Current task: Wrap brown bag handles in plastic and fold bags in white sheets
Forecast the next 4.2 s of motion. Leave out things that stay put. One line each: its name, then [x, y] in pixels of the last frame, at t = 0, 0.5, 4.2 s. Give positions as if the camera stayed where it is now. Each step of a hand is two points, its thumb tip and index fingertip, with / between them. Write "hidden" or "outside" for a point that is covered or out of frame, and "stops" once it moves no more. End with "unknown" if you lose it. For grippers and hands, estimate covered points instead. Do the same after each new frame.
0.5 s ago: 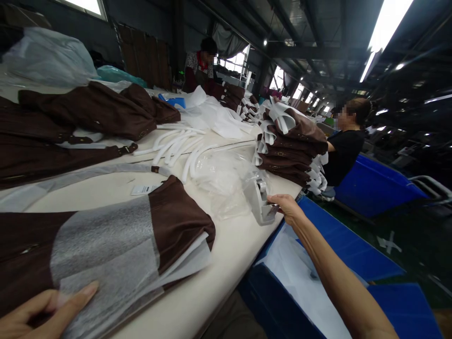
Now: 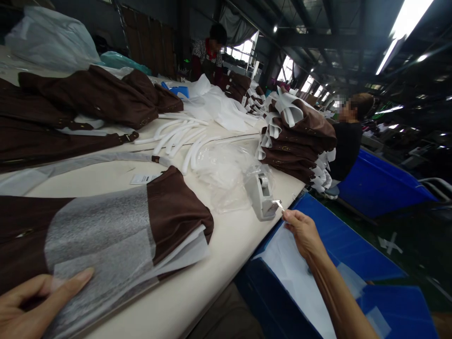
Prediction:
brown handbag: hidden [64, 261] [66, 279]
white foam wrapping sheet: hidden [111, 252] [103, 263]
piece of clear tape: [280, 205] [265, 238] hidden
right hand: [284, 211]/[285, 215] [267, 240]/[274, 249] [189, 302]/[216, 304]

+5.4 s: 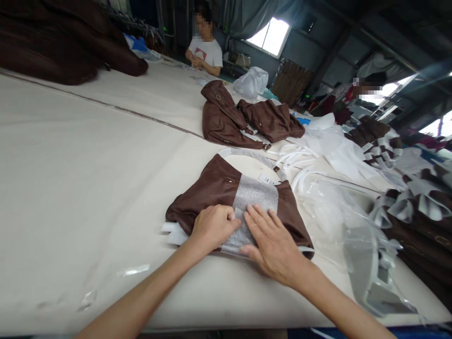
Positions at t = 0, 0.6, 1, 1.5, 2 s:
white foam wrapping sheet: [253, 209] [254, 220] [252, 221] [254, 221] [247, 220]
left hand: [237, 221]/[229, 229] [244, 228]/[246, 202] [244, 231]/[249, 203] [240, 227]/[248, 204] [210, 254]/[211, 251]
right hand: [245, 244]/[246, 214] [264, 232]/[264, 199] [260, 234]/[266, 206] [273, 223]/[274, 203] [291, 202]/[286, 206]

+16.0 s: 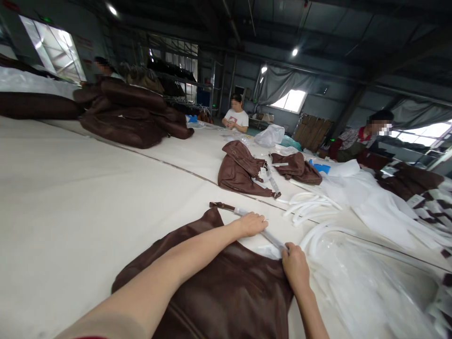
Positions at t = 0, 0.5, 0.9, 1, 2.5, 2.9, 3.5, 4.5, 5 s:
brown handbag: [215, 282] [202, 294] [208, 305] [202, 307] [217, 270] [211, 278] [209, 288] [208, 285] [206, 288]
left hand: [261, 230]/[262, 226] [231, 212]/[232, 206] [272, 256]/[276, 260] [284, 262]/[287, 264] [294, 262]/[286, 245] [291, 257]/[296, 249] [289, 275]/[285, 268] [290, 288]/[286, 281] [286, 285]/[285, 282]
right hand: [285, 249]/[286, 247] [287, 254]/[288, 252] [285, 277]/[296, 272] [284, 286]/[292, 276] [282, 227]/[288, 225] [278, 219]/[287, 219] [280, 298]/[271, 316] unknown

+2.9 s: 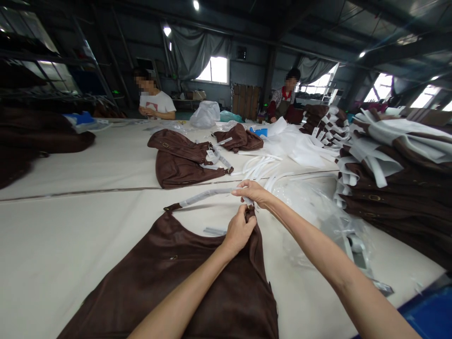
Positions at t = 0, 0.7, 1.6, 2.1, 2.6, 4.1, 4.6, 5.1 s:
brown handbag: [184, 282] [181, 294] [177, 293] [177, 297] [178, 287] outside outside outside
left hand: [252, 217]/[254, 209] [250, 233]/[249, 229] [253, 242]/[252, 238] [249, 242]/[251, 239] [250, 241]/[251, 237] [248, 243]/[253, 246] [251, 255]/[243, 244] [251, 264]/[246, 252]
right hand: [231, 193]/[240, 189] [250, 253]/[248, 270] unknown

